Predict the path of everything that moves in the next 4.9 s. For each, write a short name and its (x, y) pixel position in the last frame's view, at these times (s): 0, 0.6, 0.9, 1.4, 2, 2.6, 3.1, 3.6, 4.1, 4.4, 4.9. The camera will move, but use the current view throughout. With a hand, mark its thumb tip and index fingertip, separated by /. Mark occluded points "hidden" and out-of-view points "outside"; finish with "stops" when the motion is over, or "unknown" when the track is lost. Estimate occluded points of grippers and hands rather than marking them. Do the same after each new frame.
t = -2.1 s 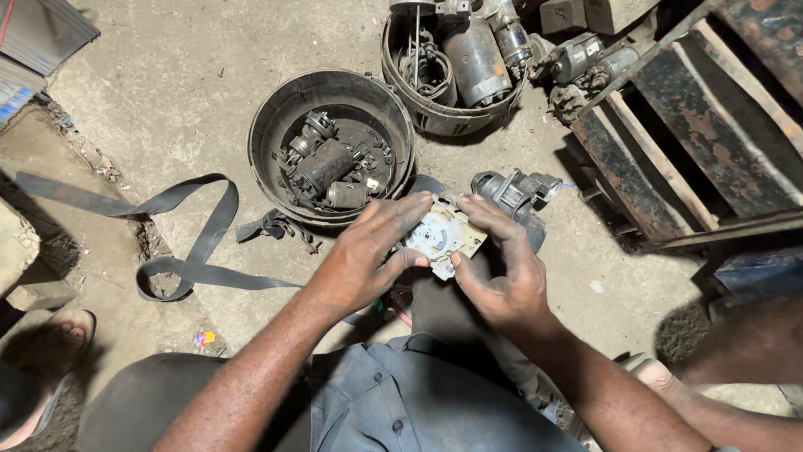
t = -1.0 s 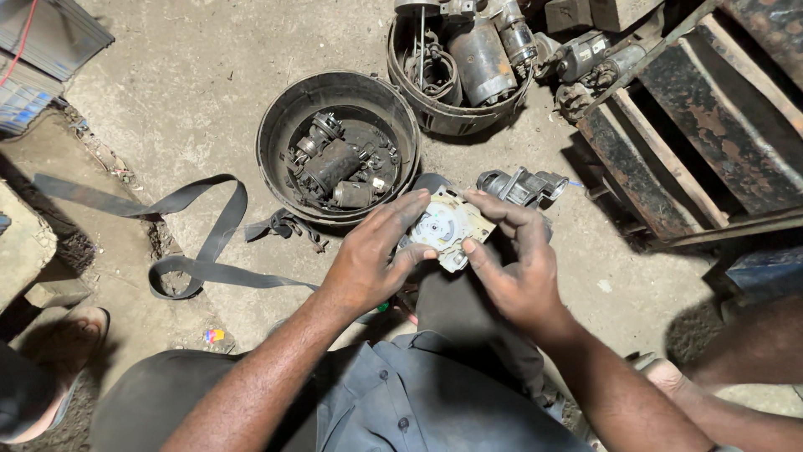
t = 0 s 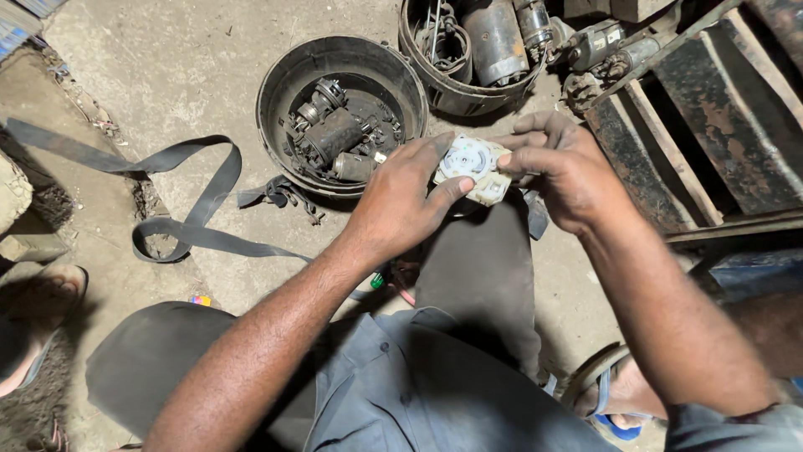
seat belt retractor with white plastic gear: (474, 169) (472, 164) (473, 164) (477, 180) (479, 193) (449, 160) (453, 91) (426, 92) (404, 104) (414, 99) (417, 106)
left hand: (467, 184)/(444, 133) (467, 176)/(441, 132) (467, 177)/(440, 133) (468, 205)/(451, 152) (466, 224)/(465, 155) (429, 181)/(423, 123) (465, 141)/(405, 76) (447, 137)/(385, 86) (424, 146)/(374, 92) (422, 146)/(383, 90) (432, 158)/(384, 97)
right hand: (510, 159)/(517, 124) (504, 158)/(505, 124) (507, 151)/(514, 121) (508, 177)/(516, 137) (470, 249)/(508, 160) (481, 181)/(494, 119) (505, 4)/(429, 22) (454, 19)/(402, 48) (427, 39)/(399, 57) (445, 26)/(414, 41) (447, 34)/(413, 48)

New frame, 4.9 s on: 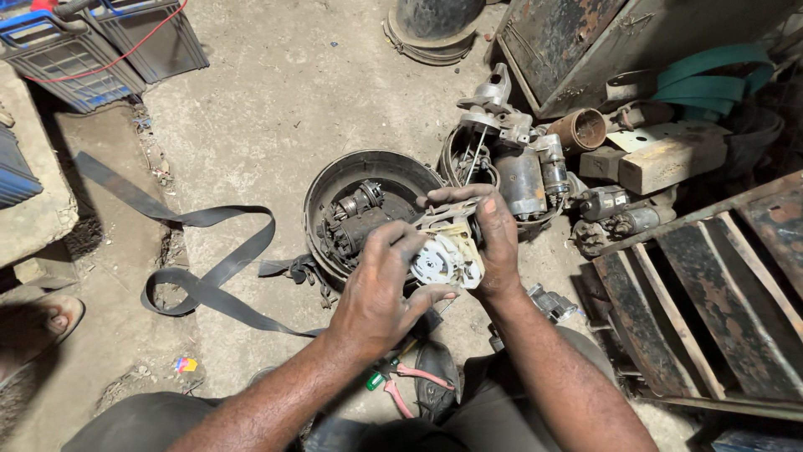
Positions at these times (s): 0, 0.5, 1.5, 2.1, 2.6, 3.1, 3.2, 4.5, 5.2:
seat belt retractor with white plastic gear: (448, 249) (452, 245) (447, 243) (459, 246) (457, 243) (440, 238) (439, 235) (440, 238) (442, 255)
left hand: (450, 298)/(421, 234) (443, 288)/(440, 238) (444, 285)/(447, 241) (447, 290)/(443, 246) (448, 285)/(439, 237) (418, 261)/(413, 232) (410, 256)/(406, 237) (418, 254)/(408, 245) (456, 304)/(426, 202)
right hand: (491, 198)/(456, 197) (491, 190)/(453, 196) (481, 197)/(453, 197) (505, 234)/(483, 198) (498, 213)/(473, 194) (477, 199)/(457, 196) (471, 199)/(456, 196) (474, 190)/(461, 187) (454, 199)/(425, 214)

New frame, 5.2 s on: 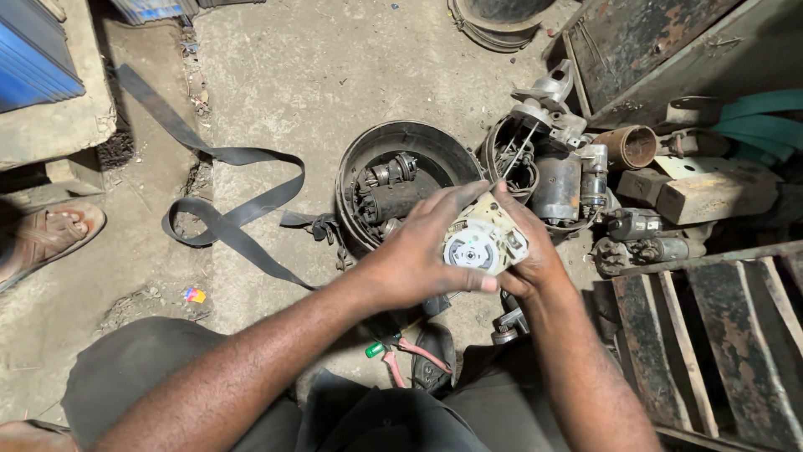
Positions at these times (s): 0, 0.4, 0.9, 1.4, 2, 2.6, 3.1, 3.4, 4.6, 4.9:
seat belt retractor with white plastic gear: (483, 239) (474, 220) (480, 223) (483, 218) (483, 216) (481, 211) (491, 215) (493, 218) (479, 234) (478, 235)
left hand: (494, 290)/(480, 182) (487, 279)/(453, 177) (485, 265)/(459, 211) (472, 258)/(475, 198) (465, 255)/(480, 195) (474, 253)/(472, 201) (476, 260)/(490, 213) (475, 259)/(487, 203) (478, 246)/(461, 196) (480, 241)/(459, 192)
right hand: (505, 185)/(470, 195) (500, 184)/(464, 192) (502, 181)/(468, 178) (501, 179)/(467, 176) (502, 177)/(467, 179) (503, 178)/(469, 178) (514, 175)/(481, 173) (527, 177)/(494, 170) (525, 190)/(485, 179) (513, 191)/(478, 182)

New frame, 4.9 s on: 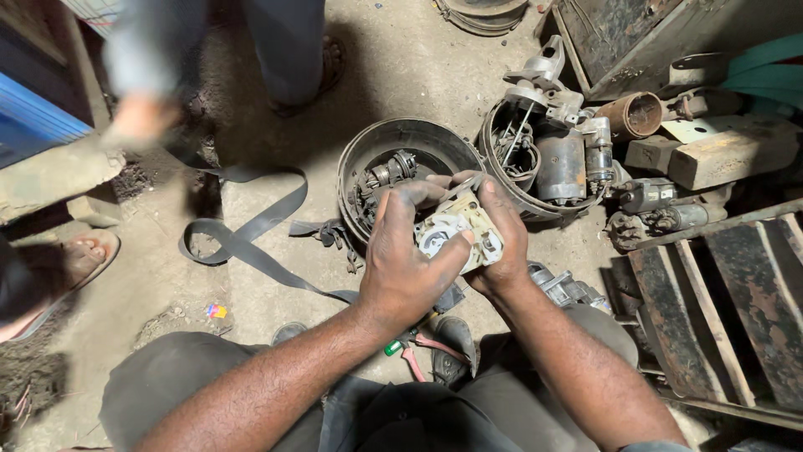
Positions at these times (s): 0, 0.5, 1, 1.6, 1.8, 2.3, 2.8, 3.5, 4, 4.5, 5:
seat belt retractor with white plastic gear: (462, 231) (462, 231) (452, 228) (457, 232) (463, 235) (478, 252) (470, 252) (472, 259) (473, 256) (466, 244) (465, 243)
left hand: (462, 238)/(434, 191) (462, 232)/(429, 189) (450, 217)/(425, 181) (451, 218)/(437, 196) (457, 221)/(442, 199) (473, 246)/(466, 213) (478, 262)/(463, 209) (471, 252)/(463, 218) (461, 233)/(459, 213) (479, 258)/(462, 201) (465, 250)/(460, 200)
right hand: (493, 182)/(458, 178) (480, 184)/(449, 182) (502, 190)/(443, 176) (484, 245)/(456, 173) (484, 257)/(465, 172) (491, 282)/(496, 179) (477, 292)/(494, 180) (484, 294)/(487, 183) (490, 282)/(486, 178) (477, 281)/(495, 171) (462, 280)/(514, 170)

